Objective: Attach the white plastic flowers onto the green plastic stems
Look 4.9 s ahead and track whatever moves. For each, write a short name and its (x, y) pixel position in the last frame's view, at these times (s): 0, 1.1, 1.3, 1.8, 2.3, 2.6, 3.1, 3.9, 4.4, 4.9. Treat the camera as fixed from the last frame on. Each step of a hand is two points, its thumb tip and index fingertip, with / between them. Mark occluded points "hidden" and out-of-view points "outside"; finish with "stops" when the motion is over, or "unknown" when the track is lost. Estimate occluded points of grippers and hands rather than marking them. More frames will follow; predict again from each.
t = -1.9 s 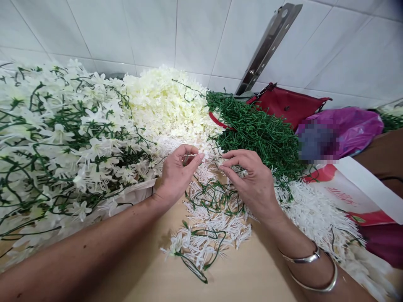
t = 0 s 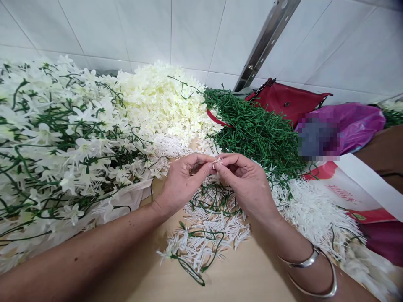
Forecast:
small white plastic flower: (216, 163) (221, 163) (227, 158) (229, 157) (220, 163) (220, 164) (226, 159) (219, 166) (214, 166) (217, 163)
thin green plastic stem: hidden hidden hidden hidden (203, 162) (205, 164) (210, 163) (212, 168) (209, 168) (212, 166)
left hand: (215, 166)/(216, 164) (219, 168)/(219, 168) (210, 157)/(214, 156) (196, 147)/(199, 145) (211, 164)/(216, 153) (210, 167)/(220, 162) (209, 162)/(214, 167) (211, 167)/(214, 174) stops
right hand: (216, 164)/(217, 168) (224, 165)/(224, 169) (227, 160)/(232, 164) (223, 158)/(228, 160) (215, 165)/(223, 166) (216, 165)/(222, 166) (224, 159)/(226, 160) (217, 166)/(220, 168) (211, 166)/(216, 170) (218, 163)/(218, 164)

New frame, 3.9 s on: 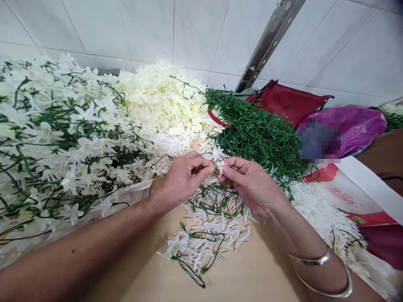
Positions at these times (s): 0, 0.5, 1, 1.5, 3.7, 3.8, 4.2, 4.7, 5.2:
thin green plastic stem: (213, 169) (210, 169) (214, 168) (214, 168) hidden hidden hidden hidden (180, 133)
left hand: (213, 168)/(215, 175) (209, 168)/(211, 176) (212, 167)/(213, 174) (211, 169)/(212, 175) (198, 149)/(202, 150) (192, 145)/(197, 148) (175, 125)/(179, 136) (170, 124)/(170, 134) (183, 137)/(183, 140)

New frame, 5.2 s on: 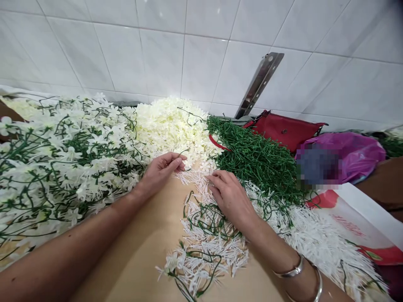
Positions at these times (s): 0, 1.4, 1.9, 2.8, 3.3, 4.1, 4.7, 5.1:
small white plastic flower: hidden (213, 175) (214, 176) (224, 168) (227, 166) (222, 167) (222, 169) (221, 172)
thin green plastic stem: (182, 155) (181, 168) (190, 180) (194, 170) hidden hidden hidden hidden
left hand: (185, 159)/(185, 161) (185, 175)/(186, 180) (191, 179)/(192, 187) (197, 170)/(196, 171) (207, 163)/(205, 166) (225, 162)/(216, 168) (224, 166)/(220, 169) (225, 171)/(227, 171)
right hand: (211, 183)/(205, 178) (212, 176)/(213, 173) (213, 175)/(215, 174) (227, 166)/(226, 167) (232, 166)/(228, 168) (228, 169)/(227, 171) (226, 170)/(225, 175) (226, 172)/(224, 174)

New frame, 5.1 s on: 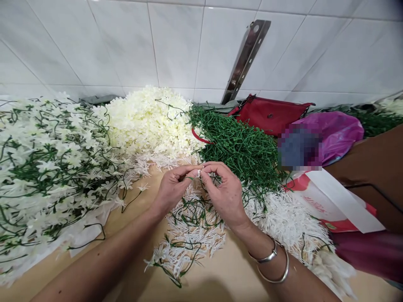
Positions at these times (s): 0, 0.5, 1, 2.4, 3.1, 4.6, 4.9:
left hand: (201, 172)/(205, 170) (201, 174)/(197, 171) (204, 174)/(199, 175) (199, 172)/(196, 175) (197, 174)/(197, 175) (198, 177)/(196, 177) (199, 175)/(198, 173)
right hand: (203, 172)/(201, 175) (204, 170)/(204, 173) (204, 172)/(207, 176) (203, 170)/(204, 167) (201, 174)/(197, 174) (197, 176)/(198, 177) (199, 173)/(200, 173)

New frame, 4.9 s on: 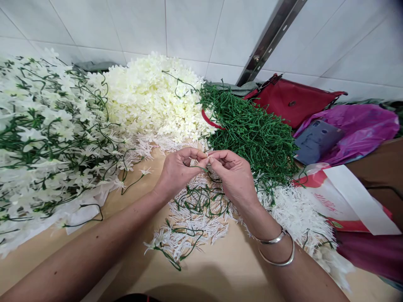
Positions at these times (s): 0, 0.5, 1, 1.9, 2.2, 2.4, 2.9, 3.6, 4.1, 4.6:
right hand: (208, 159)/(208, 160) (206, 159)/(207, 162) (208, 159)/(209, 161) (212, 156)/(217, 156) (207, 160)/(206, 157) (207, 160)/(205, 158) (208, 161)/(204, 161) stops

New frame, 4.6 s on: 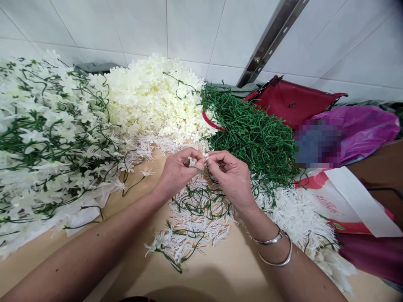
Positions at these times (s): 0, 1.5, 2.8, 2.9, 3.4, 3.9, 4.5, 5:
thin green plastic stem: (198, 169) (193, 161) (194, 159) (194, 159) (196, 167) (196, 161) (195, 161) (198, 164)
left hand: (203, 163)/(202, 165) (203, 156)/(195, 160) (205, 156)/(202, 157) (205, 156)/(201, 157) (207, 159)/(208, 156) (207, 160)/(207, 157) stops
right hand: (208, 161)/(206, 164) (212, 157)/(214, 155) (208, 158)/(210, 159) (209, 158)/(210, 159) (210, 157)/(209, 158) (205, 158)/(208, 155) (205, 160)/(209, 155) (209, 160)/(208, 159)

